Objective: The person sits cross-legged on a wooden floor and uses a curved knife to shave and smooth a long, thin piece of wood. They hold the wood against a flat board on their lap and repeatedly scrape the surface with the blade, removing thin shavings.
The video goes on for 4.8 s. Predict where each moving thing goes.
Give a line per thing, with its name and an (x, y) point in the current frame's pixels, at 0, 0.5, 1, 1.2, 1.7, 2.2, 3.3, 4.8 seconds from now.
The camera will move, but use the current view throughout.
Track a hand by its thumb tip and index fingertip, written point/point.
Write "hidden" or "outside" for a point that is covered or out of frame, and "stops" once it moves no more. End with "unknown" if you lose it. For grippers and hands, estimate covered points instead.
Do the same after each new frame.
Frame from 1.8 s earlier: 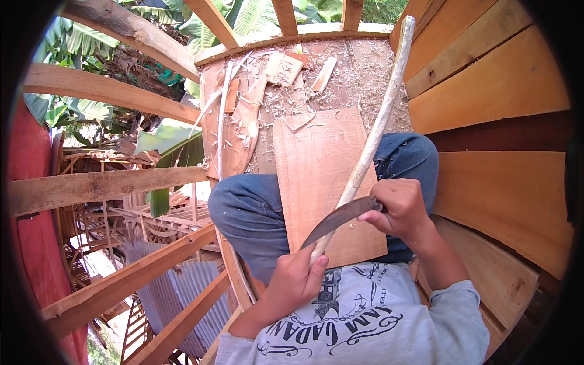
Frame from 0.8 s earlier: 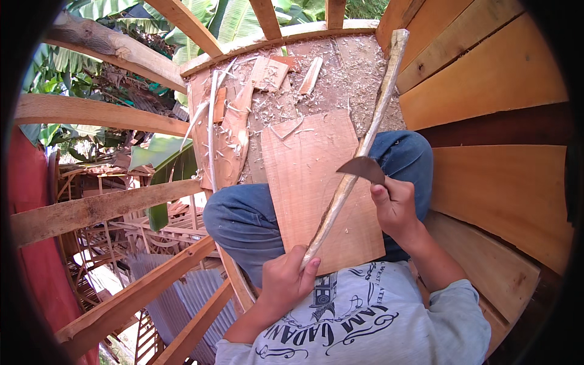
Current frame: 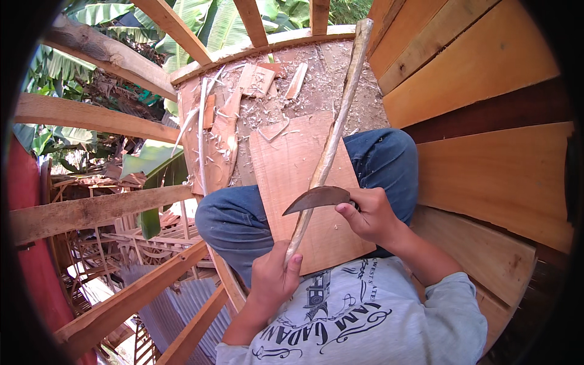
long thin wooden stick: (334, 141) (335, 141) (330, 135) (335, 125) (338, 131) (343, 126) (336, 137) (305, 164)
curved knife: (327, 196) (326, 195) (310, 235) (308, 232) (328, 215) (330, 202) (321, 212) (303, 200)
left hand: (301, 254)/(295, 247) (302, 257)/(295, 251) (297, 252)/(292, 248) (300, 247)/(293, 243) (305, 251)/(298, 251) (311, 249)/(303, 249) (306, 253)/(302, 252) (281, 255)/(275, 254)
right hand: (328, 218)/(342, 213) (331, 212)/(340, 207) (317, 240)/(336, 226) (313, 242)/(335, 230) (329, 219)/(345, 209) (324, 217)/(348, 204) (323, 218)/(355, 206) (313, 201)/(340, 191)

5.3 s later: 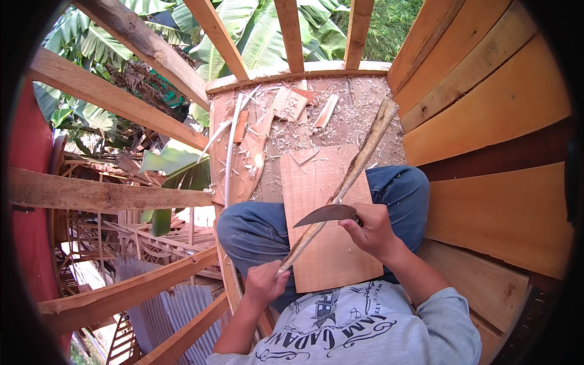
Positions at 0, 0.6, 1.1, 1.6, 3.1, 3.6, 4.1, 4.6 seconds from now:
curved knife: (334, 213) (312, 239) (313, 236) (310, 236) (314, 235) (316, 234) (337, 203) (340, 207)
right hand: (334, 223)/(349, 221) (321, 240)/(337, 234) (323, 235)/(337, 230) (327, 229)/(330, 223) (325, 234)/(331, 241) (327, 235)/(340, 245) (331, 230)/(345, 240) (336, 218)/(336, 216)

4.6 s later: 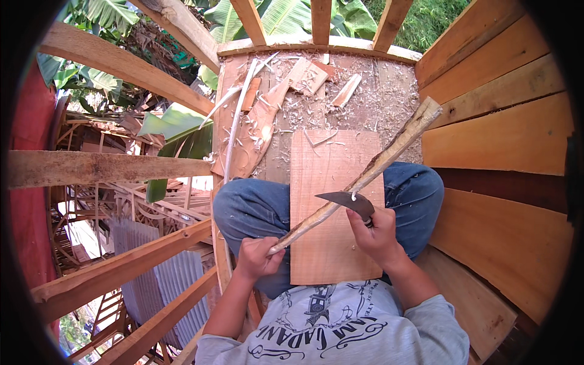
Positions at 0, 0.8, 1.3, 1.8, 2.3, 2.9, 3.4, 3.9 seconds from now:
long thin wooden stick: (359, 183) (350, 174) (346, 175) (352, 175) stops
curved knife: (354, 202) (356, 189) (354, 194) (355, 189) (356, 188) (359, 198) (360, 188) (318, 218)
right hand: (348, 213)/(349, 211) (348, 211)/(352, 225) (352, 203)/(356, 203) (342, 213)/(343, 224) (345, 206)/(348, 205) (354, 199)/(358, 209) (347, 214)/(352, 227) (335, 227)/(346, 234)

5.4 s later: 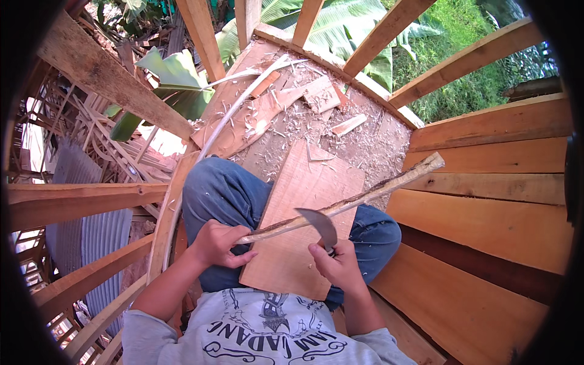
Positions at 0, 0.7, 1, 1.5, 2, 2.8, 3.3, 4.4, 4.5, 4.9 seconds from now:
long thin wooden stick: (340, 206) (342, 205) (343, 202) (341, 200) (342, 202) (343, 207) (335, 193) (334, 221) (329, 214) (322, 203)
curved knife: (323, 225) (355, 214) (391, 211) (323, 228) (349, 216) (377, 222) (405, 222) (355, 229) (386, 213) (338, 213)
left hand: (255, 252)/(248, 237) (256, 254)/(248, 236) (254, 253)/(245, 237) (253, 249)/(245, 235) (254, 245)/(246, 234) (254, 244)/(244, 236) (250, 244)/(245, 237) (246, 248)/(243, 242) (245, 248)/(241, 241) (243, 244)/(242, 236)
right hand: (317, 242)/(322, 256) (327, 238)/(331, 254) (365, 229)/(365, 248) (314, 240)/(316, 246) (339, 223)/(347, 228) (374, 230)/(363, 242) (390, 228)/(370, 244) (361, 231)/(362, 232) (370, 222)/(368, 225) (337, 221)/(348, 227)

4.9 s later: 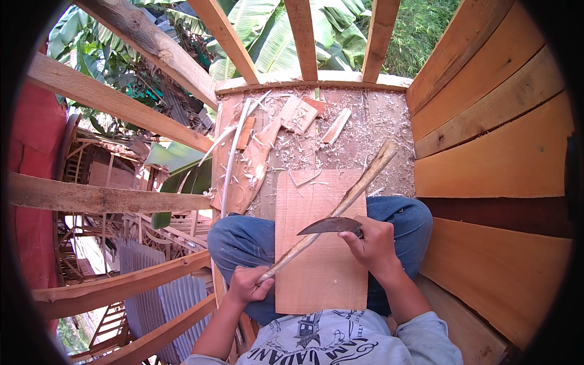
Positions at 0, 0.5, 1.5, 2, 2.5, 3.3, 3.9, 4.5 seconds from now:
long thin wooden stick: (333, 215) (343, 225) (306, 195) (303, 194) (311, 195) (323, 195) (326, 204) (338, 205)
curved knife: (337, 224) (452, 148) (315, 199) (315, 198) (316, 195) (321, 198) (301, 238) (353, 175)
right hand: (335, 233)/(356, 232) (429, 163)/(420, 183) (314, 209)/(338, 205) (313, 210)/(335, 207) (312, 212)/(333, 206) (314, 217)/(329, 211) (312, 228)/(328, 220) (322, 207)/(340, 210)

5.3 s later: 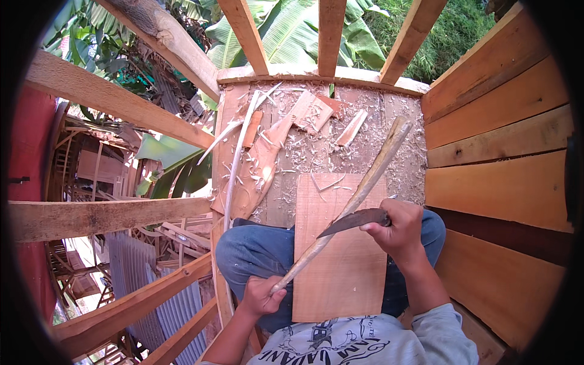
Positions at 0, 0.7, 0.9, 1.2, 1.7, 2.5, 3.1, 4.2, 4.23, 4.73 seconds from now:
long thin wooden stick: (349, 210) (332, 209) (322, 211) (331, 208) (329, 202) (333, 211) (310, 199) (307, 214) (312, 215) (348, 214)
curved knife: (360, 218) (336, 230) (313, 254) (348, 213) (347, 205) (348, 222) (370, 148) (368, 167) (370, 167) (418, 171)
left hand: (286, 289)/(281, 288) (284, 287)/(281, 285) (283, 286)/(281, 284) (284, 287)/(282, 285) (286, 288)/(282, 285) (286, 289)/(280, 285) (279, 281)/(277, 281) (284, 293)/(285, 306) (287, 294)/(288, 307) (314, 294)/(327, 295)
right hand: (345, 239)/(376, 231) (332, 246)/(361, 232) (322, 253)/(350, 237) (333, 243)/(355, 229) (336, 230)/(356, 219) (349, 228)/(362, 226) (376, 165)/(383, 169) (376, 185)/(383, 186) (376, 185)/(384, 185) (407, 183)/(404, 194)

